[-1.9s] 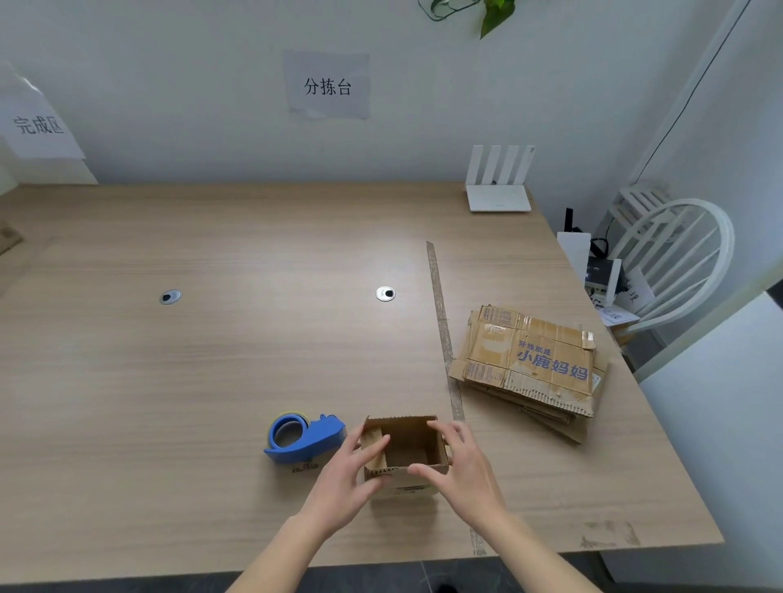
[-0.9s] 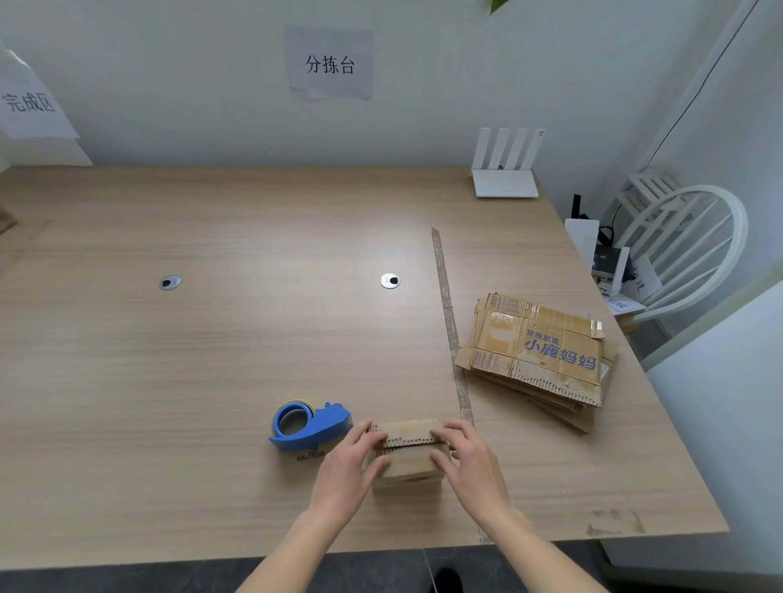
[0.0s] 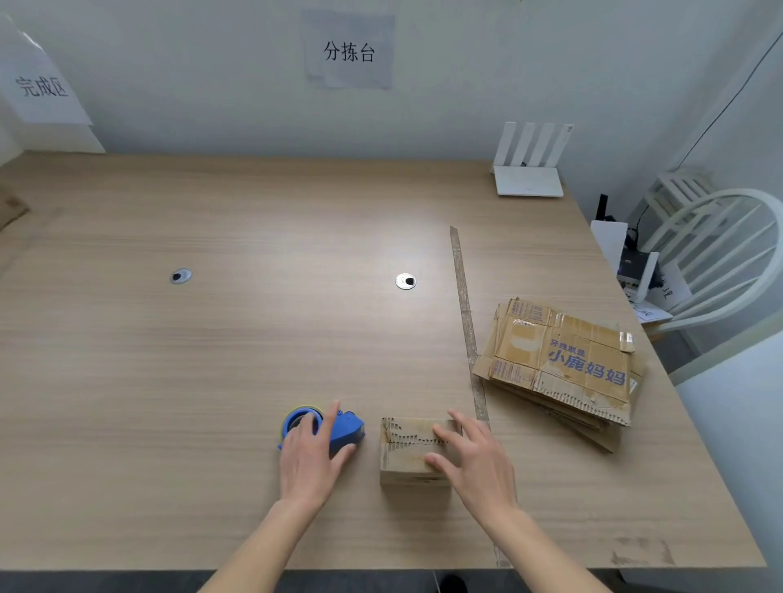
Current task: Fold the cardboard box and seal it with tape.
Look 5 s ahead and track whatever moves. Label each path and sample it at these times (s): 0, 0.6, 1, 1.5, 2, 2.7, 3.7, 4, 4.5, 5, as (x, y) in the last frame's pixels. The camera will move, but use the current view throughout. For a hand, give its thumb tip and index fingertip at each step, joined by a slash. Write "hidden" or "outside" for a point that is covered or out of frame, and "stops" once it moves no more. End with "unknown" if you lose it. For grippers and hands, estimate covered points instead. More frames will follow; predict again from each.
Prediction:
small brown cardboard box: (416, 450) (419, 455) (442, 467) (442, 467) (442, 467) (443, 466) (428, 457) (429, 456) (422, 461) (432, 465)
blue tape dispenser: (322, 432) (357, 432) (400, 449) (405, 451) (413, 447) (417, 447) (330, 449) (333, 462) (331, 447) (329, 453)
left hand: (351, 446)/(334, 406) (374, 422)/(374, 400) (426, 433)/(419, 420) (432, 437)/(412, 425) (442, 435)/(414, 427) (446, 432)/(430, 403) (359, 436)/(342, 424) (359, 449)/(337, 447) (346, 458)/(344, 419) (434, 492)/(428, 430)
right hand: (426, 458)/(434, 427) (427, 454)/(430, 425) (447, 445)/(433, 433) (458, 443)/(455, 450) (484, 463)/(477, 462) (463, 442)/(467, 461) (455, 440)/(463, 443) (457, 442)/(464, 444) (450, 423)/(441, 413) (447, 435)/(442, 417)

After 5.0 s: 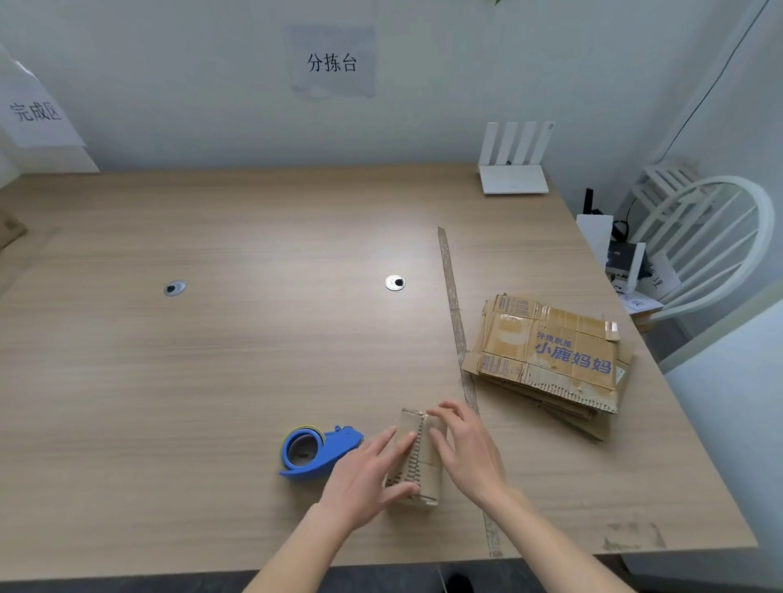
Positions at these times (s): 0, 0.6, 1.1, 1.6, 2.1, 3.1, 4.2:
small brown cardboard box: (418, 459) (421, 438) (415, 442) (423, 450) (423, 450) (416, 434) (428, 426)
blue tape dispenser: (318, 451) (323, 450) (350, 440) (357, 436) (330, 474) (356, 475) (310, 454)
left hand: (421, 484)/(414, 425) (363, 464)/(338, 421) (365, 440)/(357, 411) (377, 428)/(374, 394) (364, 449)/(358, 435) (380, 454)/(361, 445) (412, 459)/(420, 417)
right hand: (433, 429)/(429, 411) (435, 448)/(431, 417) (408, 417)/(407, 387) (394, 407)/(390, 409) (474, 454)/(471, 457) (402, 461)/(437, 426) (448, 434)/(440, 413)

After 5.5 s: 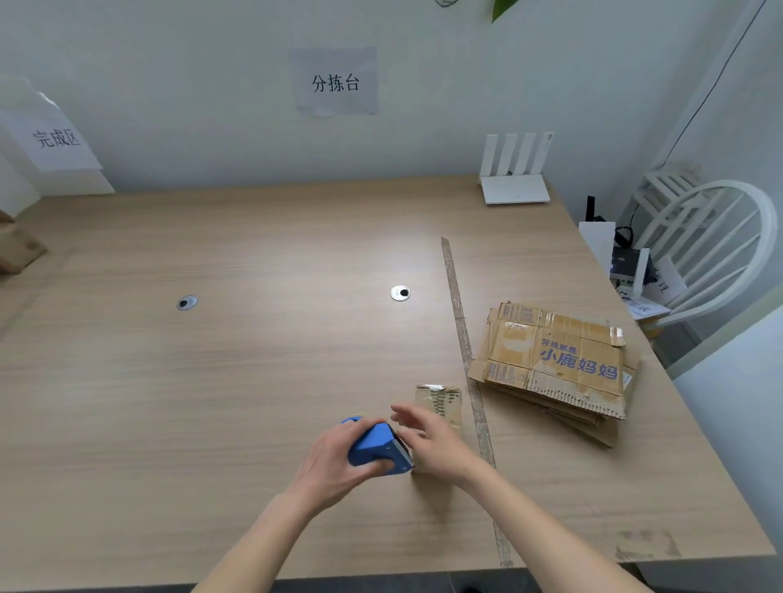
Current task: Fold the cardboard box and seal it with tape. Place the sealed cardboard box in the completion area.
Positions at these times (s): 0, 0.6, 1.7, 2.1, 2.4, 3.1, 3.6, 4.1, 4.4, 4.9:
small brown cardboard box: (437, 425) (437, 425) (436, 422) (431, 422) (424, 424) (448, 441) (452, 421) (441, 321) (404, 290) (278, 226)
blue tape dispenser: (373, 447) (364, 453) (379, 448) (350, 452) stops
left hand: (389, 462)/(388, 425) (390, 443)/(381, 415) (405, 444)/(379, 429) (377, 461)/(362, 440) (365, 505)/(358, 452) (452, 480)/(433, 414) (441, 432)/(435, 399) (407, 330)/(420, 317) (415, 299)/(360, 256) (273, 246)/(200, 185)
right hand: (399, 430)/(392, 407) (462, 445)/(464, 450) (419, 430)/(459, 401) (416, 447)/(457, 393) (425, 461)/(444, 397) (459, 448)/(470, 411) (455, 429)/(467, 390) (436, 335)/(463, 314) (434, 310)/(455, 264) (304, 265)/(302, 198)

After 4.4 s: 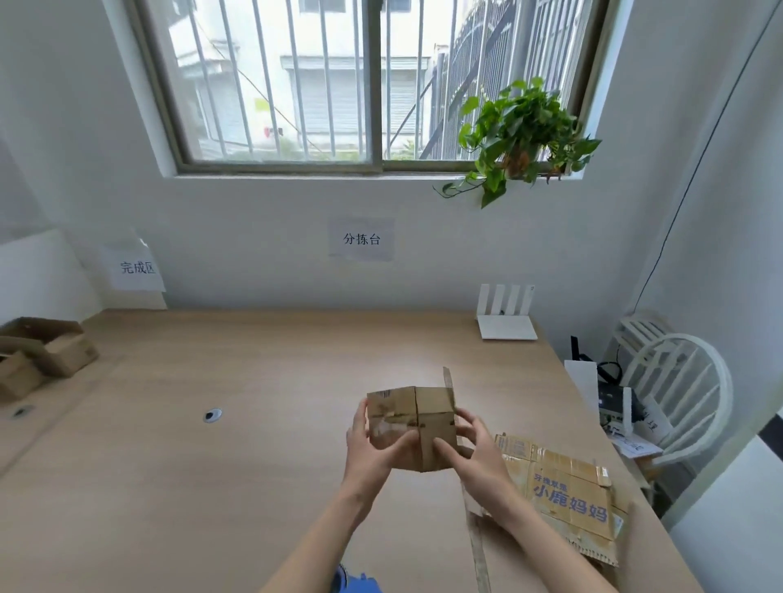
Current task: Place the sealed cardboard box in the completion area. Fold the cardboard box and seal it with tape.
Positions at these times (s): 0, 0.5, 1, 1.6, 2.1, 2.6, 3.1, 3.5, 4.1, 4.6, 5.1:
small brown cardboard box: (412, 428) (328, 377) (0, 378) outside outside outside outside outside outside hidden hidden
left hand: (421, 438)/(380, 398) (325, 393)/(281, 348) outside outside outside outside outside outside outside (236, 435)/(279, 346) (540, 409)/(540, 357)
right hand: (435, 445)/(451, 408) (344, 408)/(346, 359) (14, 411)/(27, 356) outside outside outside outside outside outside (307, 519)/(420, 450) (599, 454)/(656, 419)

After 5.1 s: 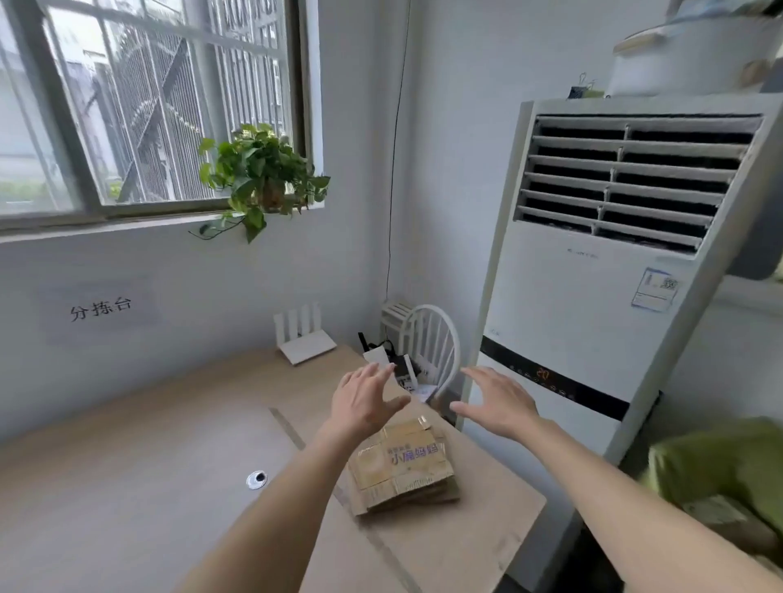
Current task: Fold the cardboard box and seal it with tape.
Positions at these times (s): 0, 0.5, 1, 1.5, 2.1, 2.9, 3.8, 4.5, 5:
cardboard box with blue Chinese lettering: (399, 462) (399, 462) (403, 455) (404, 446) (395, 480) (389, 535) (384, 532) (375, 548) (373, 550)
left hand: (410, 393)/(390, 359) (398, 394)/(376, 377) (402, 452)/(370, 446) (407, 441)/(363, 434) (398, 501)/(354, 452) (396, 561)/(360, 529) (374, 550)/(331, 523) (361, 563)/(345, 548) outside
right hand: (452, 402)/(464, 366) (429, 396)/(433, 374) (423, 449)/(425, 426) (420, 433)/(422, 407) (413, 456)/(408, 420) (418, 536)/(416, 527) (411, 511)/(392, 469) (392, 527)/(378, 509) (392, 525)/(379, 508)

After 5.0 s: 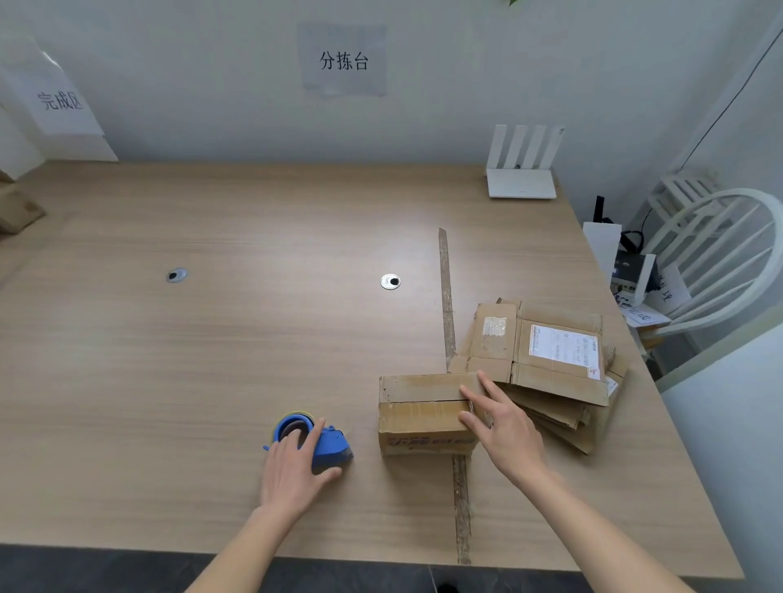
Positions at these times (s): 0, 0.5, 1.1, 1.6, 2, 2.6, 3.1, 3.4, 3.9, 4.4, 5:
blue tape dispenser: (310, 444) (320, 440) (407, 405) (407, 407) (416, 407) (415, 405) (412, 407) (326, 407) (337, 427) (340, 438) (323, 423)
cardboard box with blue Chinese lettering: (427, 415) (426, 415) (451, 423) (451, 423) (451, 423) (451, 423) (448, 422) (444, 414) (431, 414) (432, 414) (421, 407)
left hand: (338, 464)/(319, 417) (339, 441)/(336, 413) (462, 397)/(445, 374) (459, 400)/(448, 374) (471, 404)/(438, 386) (471, 399)/(443, 380) (468, 403)/(439, 382) (371, 392)/(340, 386) (370, 415)/(345, 410) (365, 419)/(341, 420) (344, 410)/(329, 387)
right hand: (460, 410)/(459, 383) (459, 415)/(459, 390) (465, 393)/(448, 394) (456, 402)/(449, 401) (498, 397)/(492, 395) (486, 408)/(508, 390) (476, 398)/(481, 405) (485, 400)/(489, 407) (479, 400)/(484, 380) (381, 414)/(421, 384) (405, 451)/(393, 377)

